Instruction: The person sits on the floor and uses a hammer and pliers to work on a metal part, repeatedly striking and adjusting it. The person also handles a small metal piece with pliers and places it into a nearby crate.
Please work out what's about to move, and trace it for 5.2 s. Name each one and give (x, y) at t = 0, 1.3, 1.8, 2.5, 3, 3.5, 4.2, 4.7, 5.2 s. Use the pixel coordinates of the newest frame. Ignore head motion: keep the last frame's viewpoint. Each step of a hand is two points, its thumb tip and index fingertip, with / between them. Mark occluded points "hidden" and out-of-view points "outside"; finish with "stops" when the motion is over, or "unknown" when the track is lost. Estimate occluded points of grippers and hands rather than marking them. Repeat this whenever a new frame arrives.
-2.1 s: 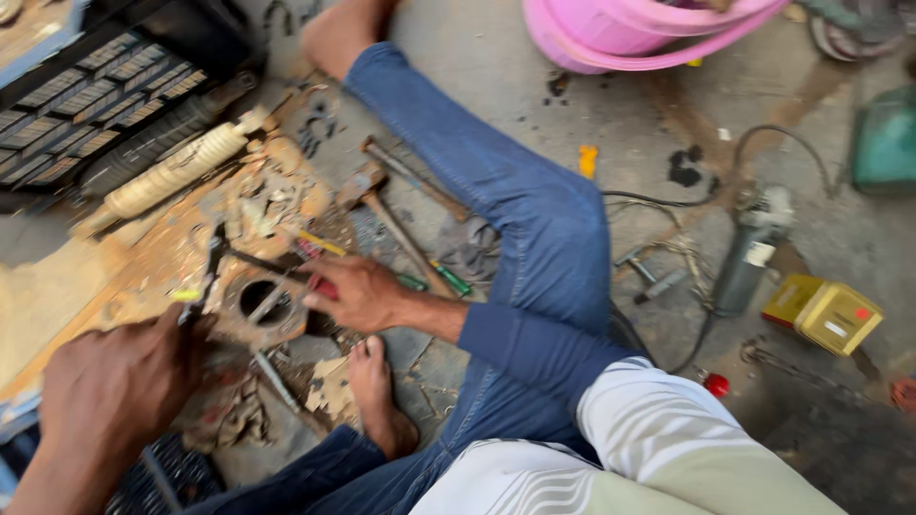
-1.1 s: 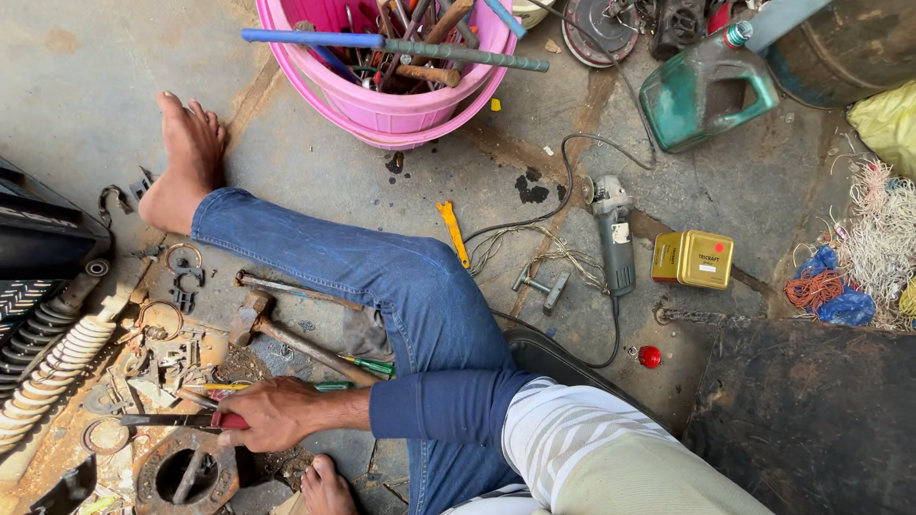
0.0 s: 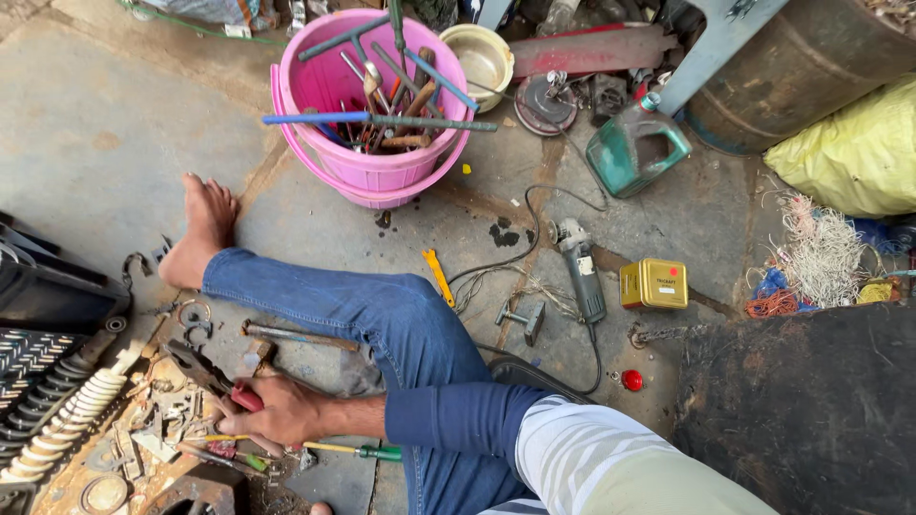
red-handled pliers: (223, 391) hidden hidden (300, 441) (297, 444) (220, 488) (214, 496) (217, 498) (208, 512)

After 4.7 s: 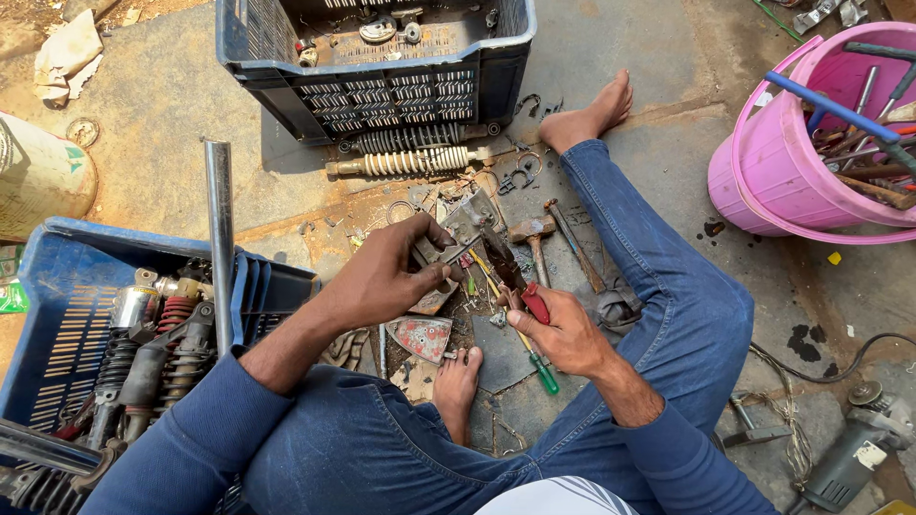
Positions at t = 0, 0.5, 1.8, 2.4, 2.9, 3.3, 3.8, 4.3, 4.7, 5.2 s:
red-handled pliers: (515, 283) (515, 285) (502, 312) (507, 318) (529, 322) (500, 307) (491, 301) (488, 302) (495, 304) (494, 312)
flat grey metal bracket: (458, 232) (462, 232) (464, 249) (466, 253) (352, 191) (430, 228) (435, 234) (433, 234) (433, 231) (439, 227)
left hand: (448, 270)/(444, 251) (452, 267)/(448, 249) (467, 279)/(454, 257) (464, 276)/(451, 254) (371, 194)/(370, 184) (435, 248)/(441, 203) (435, 255)/(447, 222) (433, 257)/(441, 230) (428, 252)/(448, 206) (422, 265)/(429, 201)
right hand: (508, 316)/(516, 321) (509, 319)/(505, 320) (502, 344)/(497, 350) (514, 358)/(498, 360) (509, 348)/(508, 355) (486, 329)/(487, 334) (486, 325)/(479, 331) (485, 329)/(482, 334) (493, 329)/(481, 325) (492, 339)/(483, 340)

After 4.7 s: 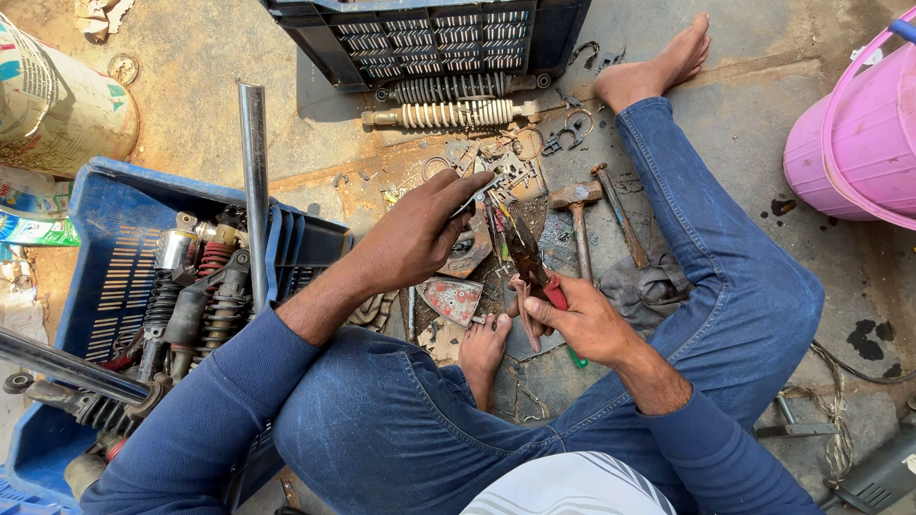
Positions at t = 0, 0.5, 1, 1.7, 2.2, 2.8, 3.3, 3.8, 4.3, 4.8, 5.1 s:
red-handled pliers: (532, 276) (531, 284) (545, 284) (542, 284) (548, 283) (543, 285) (539, 293) stops
flat grey metal bracket: (474, 196) (479, 191) (476, 182) (466, 170) (443, 187) (424, 245) (426, 245) (434, 250) (414, 236) (417, 237) (423, 245)
left hand: (466, 218)/(491, 168) (459, 232)/(471, 162) (465, 232)/(462, 153) (431, 189)/(468, 152) (420, 210)/(433, 177) (413, 261)/(410, 244) (415, 270)/(405, 247) (447, 286)/(424, 264) (414, 253)/(404, 261) (414, 250)/(406, 258) (419, 262)/(406, 269)
right hand: (529, 303)/(516, 297) (526, 312)/(517, 312) (537, 303)/(533, 311) (536, 302)/(539, 311) (542, 299)/(542, 310) stops

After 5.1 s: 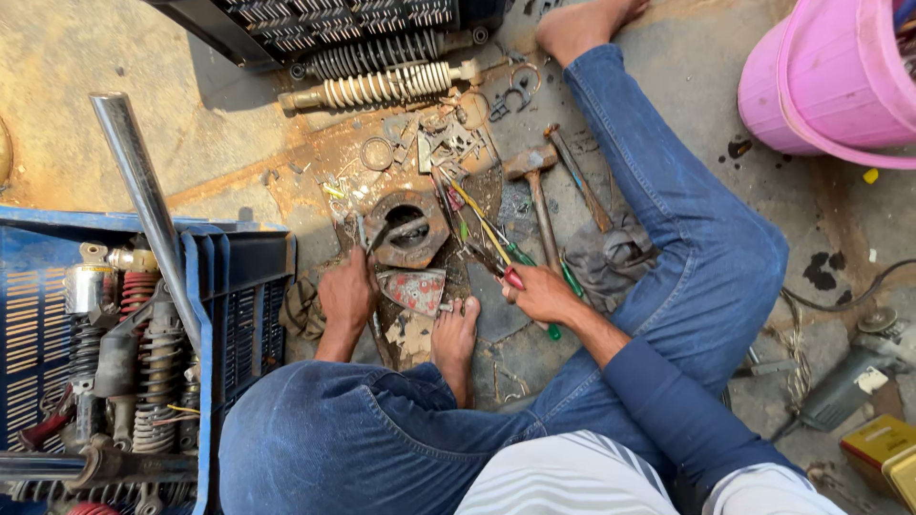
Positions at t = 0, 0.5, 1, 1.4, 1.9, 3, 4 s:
red-handled pliers: (502, 275) (503, 272) (500, 275) (493, 281) (468, 289) stops
flat grey metal bracket: (375, 240) (356, 236) (385, 244) (387, 249) (418, 253) stops
left hand: (372, 260)/(360, 269) (357, 250)/(350, 253) (383, 261)/(373, 258) (389, 271)/(379, 262) (423, 280)/(408, 270) (436, 285)/(420, 273) (434, 283)/(420, 273)
right hand: (506, 291)/(513, 285) (502, 292)/(506, 278) (504, 294)/(507, 281) (496, 299)/(499, 290) (474, 308)/(471, 306) (467, 304)/(469, 310) (469, 302)/(476, 306)

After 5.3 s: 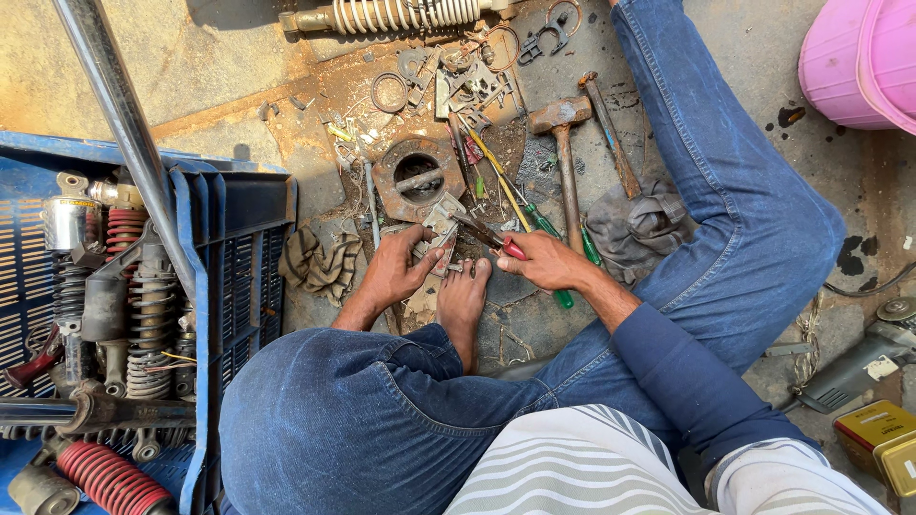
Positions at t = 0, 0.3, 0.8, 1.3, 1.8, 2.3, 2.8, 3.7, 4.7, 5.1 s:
red-handled pliers: (497, 243) (496, 243) (502, 231) (485, 254) (487, 254) (484, 249) (486, 255) (489, 257) (491, 272) (489, 270)
flat grey metal bracket: (441, 223) (440, 223) (441, 236) (436, 236) (438, 232) (432, 226) (433, 222) (439, 230) (442, 244) (441, 239)
left hand: (440, 252)/(430, 238) (439, 253)/(430, 237) (442, 254)/(433, 251) (434, 241)/(424, 251) (441, 243)/(426, 251) (430, 231)/(420, 239) (438, 240)/(416, 235) (444, 244)/(432, 215) (444, 255)/(437, 229) (445, 252)/(435, 226)
right hand: (498, 264)/(500, 242) (495, 262)/(493, 239) (497, 247)/(503, 238) (491, 272)/(499, 260) (493, 276)/(494, 266) (487, 267)/(498, 269) (488, 272)/(498, 277) (490, 272)/(498, 277) (487, 295)/(492, 294) (486, 286)/(493, 291)

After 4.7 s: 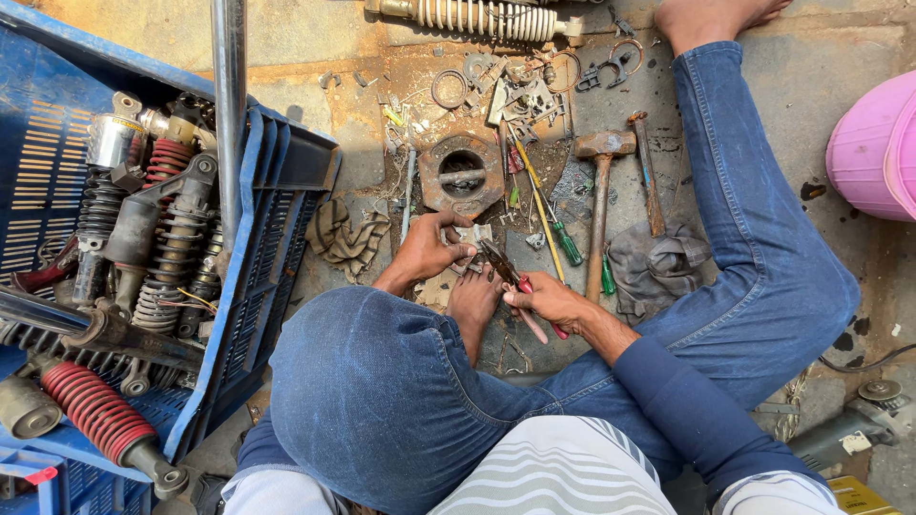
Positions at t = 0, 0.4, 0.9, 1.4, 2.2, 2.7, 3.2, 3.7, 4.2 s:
left hand: (472, 251)/(468, 226) (473, 249)/(468, 222) (470, 244)/(465, 217) (472, 242)/(469, 222) (466, 223)/(473, 246) (478, 226)/(474, 223) (482, 230)/(472, 221) (490, 250)/(485, 216) (478, 269)/(484, 222)
right hand: (503, 298)/(507, 299) (504, 289)/(509, 296) (503, 283)/(505, 295) (504, 286)/(500, 292) (503, 296)/(516, 306) (494, 290)/(502, 304) (497, 291)/(499, 290) (494, 286)/(504, 299) (482, 289)/(485, 302)

